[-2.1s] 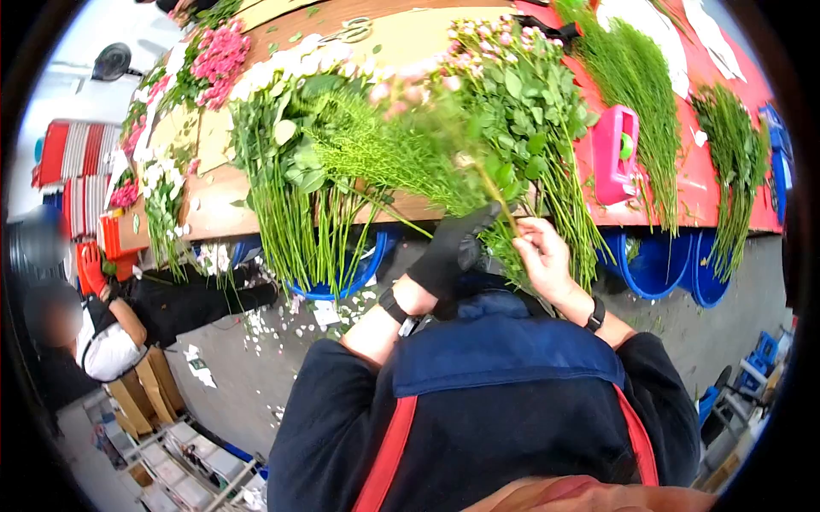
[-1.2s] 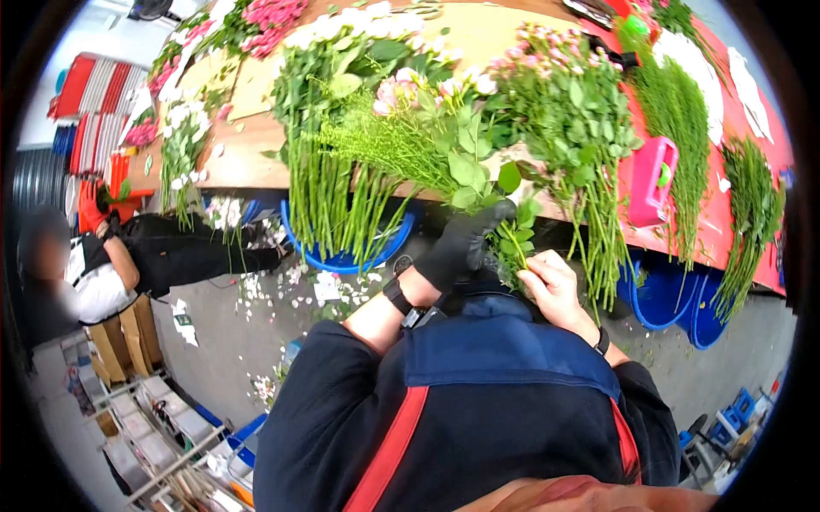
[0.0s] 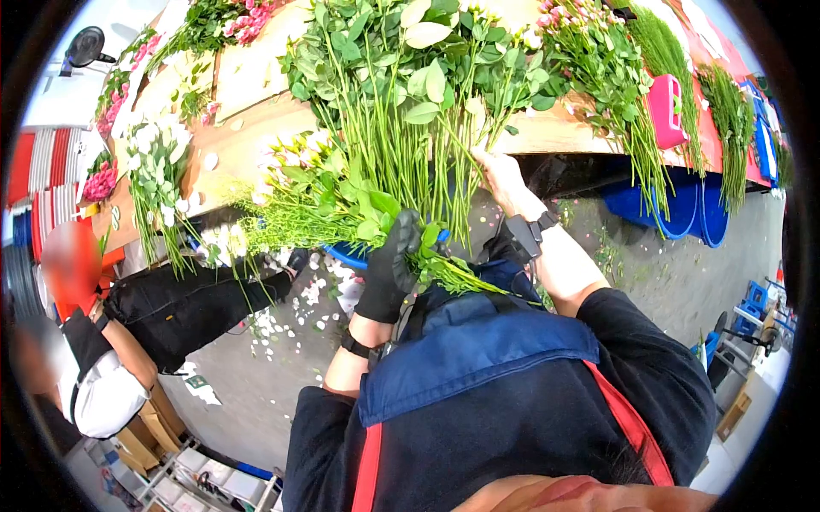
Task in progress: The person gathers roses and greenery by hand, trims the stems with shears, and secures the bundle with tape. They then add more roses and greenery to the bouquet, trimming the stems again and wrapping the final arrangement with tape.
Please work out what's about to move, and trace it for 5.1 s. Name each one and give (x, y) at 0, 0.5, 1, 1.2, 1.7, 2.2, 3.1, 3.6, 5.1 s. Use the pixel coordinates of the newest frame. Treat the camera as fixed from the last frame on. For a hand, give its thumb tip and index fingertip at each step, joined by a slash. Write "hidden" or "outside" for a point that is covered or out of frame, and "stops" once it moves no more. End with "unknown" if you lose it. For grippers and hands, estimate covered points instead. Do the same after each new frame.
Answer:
bouquet of pink roses and feathery greenery: (348, 211) (350, 210) (351, 209) (358, 204) (382, 189) (432, 157) (411, 164) (428, 167) (437, 171)
pale long-stemmed roses: (493, 83) (492, 73) (475, 55) (488, 62) (591, 72) (553, 97) (469, 121) (464, 144) hidden
left hand: (399, 216)/(417, 215) (399, 227)/(420, 217) (414, 224)/(431, 222) (421, 222)/(437, 219) (442, 215)/(457, 216) (504, 211)/(515, 200) (486, 236)/(498, 233) (473, 239)/(487, 228) (512, 246)/(511, 216)
right hand: (474, 147)/(478, 158) (464, 122)/(464, 126) (460, 136)/(457, 134) (518, 135)/(514, 133) (616, 140)/(616, 137) (587, 215)/(580, 210) (512, 256)/(517, 242) (525, 254)/(527, 255) (466, 133)/(470, 125)

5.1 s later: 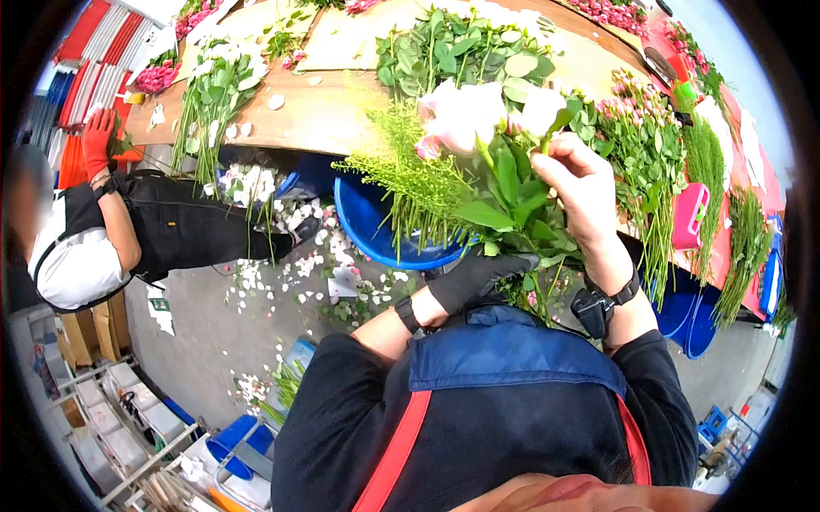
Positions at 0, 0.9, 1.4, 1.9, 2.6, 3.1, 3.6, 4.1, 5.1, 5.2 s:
bouquet of pink roses and feathery greenery: (493, 186) (467, 183) (448, 202) (450, 199) (478, 200) (516, 199) (639, 288) (690, 250) (697, 258) (696, 264)
single white rose with leafy stem: (541, 147) (521, 144) (531, 164) (532, 158) (637, 200) (603, 180) (570, 165) stops
left hand: (533, 266)/(538, 245) (520, 261)/(527, 243) (484, 277)/(500, 252) (491, 246)/(501, 234) (511, 242)/(524, 241) (544, 280)/(551, 268) (651, 319)/(652, 309) (687, 317)/(690, 302) (705, 274)/(696, 258) (712, 287)/(701, 269)
right hand: (535, 161)/(539, 157) (484, 144)/(482, 132) (579, 170)/(580, 168) (592, 220)/(596, 221) (693, 279)/(697, 279) (551, 323)/(561, 318) (630, 336)/(637, 315) (684, 312)/(683, 301) (705, 277)/(702, 276) (700, 275)/(698, 269)

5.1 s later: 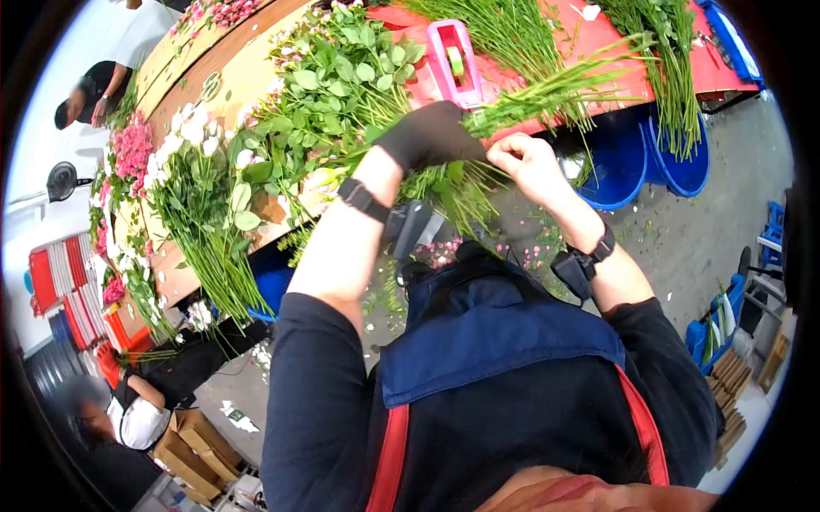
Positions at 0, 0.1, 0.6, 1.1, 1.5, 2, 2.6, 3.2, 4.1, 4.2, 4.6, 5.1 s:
bouquet of pink roses and feathery greenery: (442, 147) (445, 159) (420, 155) (406, 157) (464, 190) (430, 156) outside (577, 8) stops
bouquet of pale roses, pink buds and greenery: hidden hidden hidden hidden hidden hidden hidden hidden (519, 2) (509, 1) (513, 6) (464, 31)
left hand: (483, 154)/(462, 138) (498, 168)/(474, 150) (484, 153)/(469, 135) (477, 147)/(454, 138) (480, 203)/(502, 189) (488, 164)/(463, 133) (610, 151)/(629, 116) (512, 185)/(514, 145) (498, 193)/(488, 159) (503, 187)/(489, 155) (528, 152)/(530, 154) (528, 100)/(535, 81)
right hand: (491, 156)/(492, 154) (497, 152)/(492, 143) (501, 126)/(496, 111) (501, 126)/(482, 138) (494, 164)/(487, 146) (527, 174)/(515, 169) (662, 99)/(671, 94) (567, 67)/(572, 71) (616, 77)/(617, 73) (622, 88)/(621, 84) (622, 137)/(617, 133) (581, 185)/(583, 181)

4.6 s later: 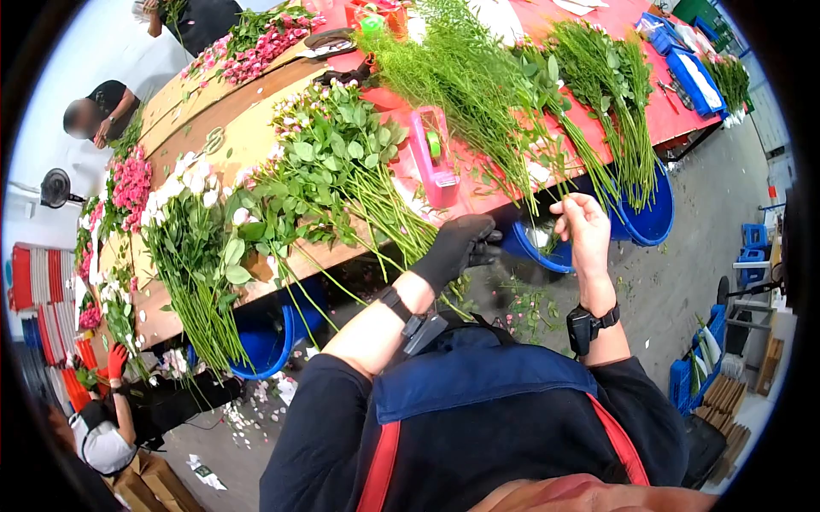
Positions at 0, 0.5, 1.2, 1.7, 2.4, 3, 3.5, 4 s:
bouquet of pale roses, pink buds and greenery: (480, 96) (440, 120) (303, 243) (268, 283) (274, 266) (261, 294) (263, 304) (257, 311)
pink spray rose stem: hidden hidden hidden (350, 178) (291, 232) hidden hidden hidden
pink spray rose stem: hidden hidden hidden hidden hidden hidden (341, 164) (296, 149)
left hand: (490, 221)/(493, 223) (487, 177)/(495, 160) (348, 256)/(354, 245) (296, 286)/(313, 275) (304, 285)/(319, 273) (298, 311)/(310, 303) (303, 317)/(314, 314) (295, 317)/(305, 321)
right hand: (570, 199)/(567, 196) (537, 245)/(538, 242) (491, 181)/(492, 174) (386, 206)/(398, 197) (361, 306)/(355, 294) (351, 319)/(354, 318) (373, 189)/(377, 180) (332, 179)/(332, 174)

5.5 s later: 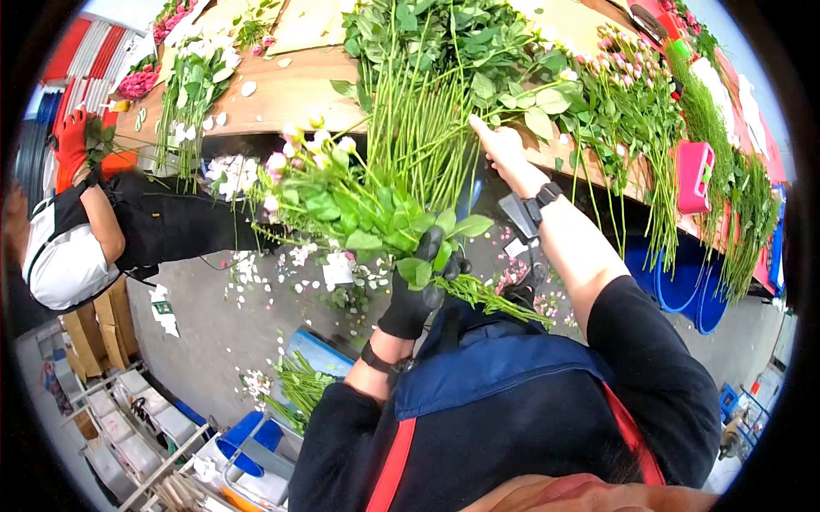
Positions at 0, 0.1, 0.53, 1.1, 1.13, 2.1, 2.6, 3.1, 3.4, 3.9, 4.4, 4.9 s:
bouquet of pale roses, pink buds and greenery: (372, 224) (362, 222) (331, 221) (302, 221) (300, 220) (416, 103) (442, 144) (438, 164) (442, 165) (446, 172) (443, 173) (439, 171)
pale long-stemmed roses: (480, 77) (489, 76) (489, 51) (443, 50) (447, 47) (503, 70) (569, 103) (541, 111) (522, 103) (511, 119) (498, 113) (478, 135)
left hand: (431, 241)/(445, 239) (417, 241)/(432, 231) (391, 236)/(407, 230) (356, 230)/(371, 230) (353, 228)/(368, 232) (485, 138)/(499, 124) (467, 187)/(486, 178) (490, 215)/(501, 192) (486, 223)/(501, 200) (506, 257)/(505, 219) (499, 259)/(499, 225) (481, 240)/(488, 223)
right hand: (475, 123)/(488, 148) (478, 120)/(487, 137) (459, 74)/(469, 76) (433, 68)/(437, 70) (442, 68)/(445, 70) (524, 162)/(526, 154) (545, 207)/(550, 193) (529, 211)/(534, 196) (518, 209)/(522, 186) (515, 228)/(514, 210) (506, 224)/(506, 204) (509, 238)/(508, 224)

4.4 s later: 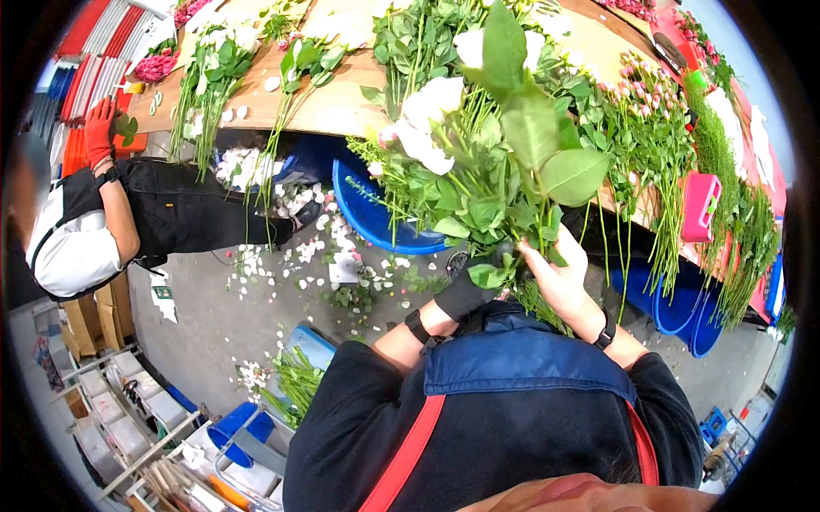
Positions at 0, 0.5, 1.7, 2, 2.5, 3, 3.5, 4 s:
bouquet of pale roses, pink buds and greenery: (468, 192) (466, 191) (402, 212) (403, 219) (396, 226) (394, 222) (383, 242) (436, 211)
pale long-stemmed roses: (532, 147) (513, 165) hidden hidden hidden hidden hidden hidden
single white rose with leafy stem: hidden hidden hidden (425, 208) (464, 182) (485, 138) (449, 161) hidden
left hand: (513, 279)/(516, 246) (500, 261)/(507, 244) (451, 246)/(463, 231) (451, 243)/(462, 232) (445, 241)/(453, 238) (452, 255)/(458, 248) (444, 268)/(445, 258) (493, 296)/(501, 265)
right hand: (526, 250)/(529, 231) (527, 262)/(527, 249) (501, 272)/(501, 265) (513, 251)/(514, 245) (528, 241)/(532, 239) (551, 194)/(552, 190) (514, 207)/(516, 199) (521, 289)/(512, 283)

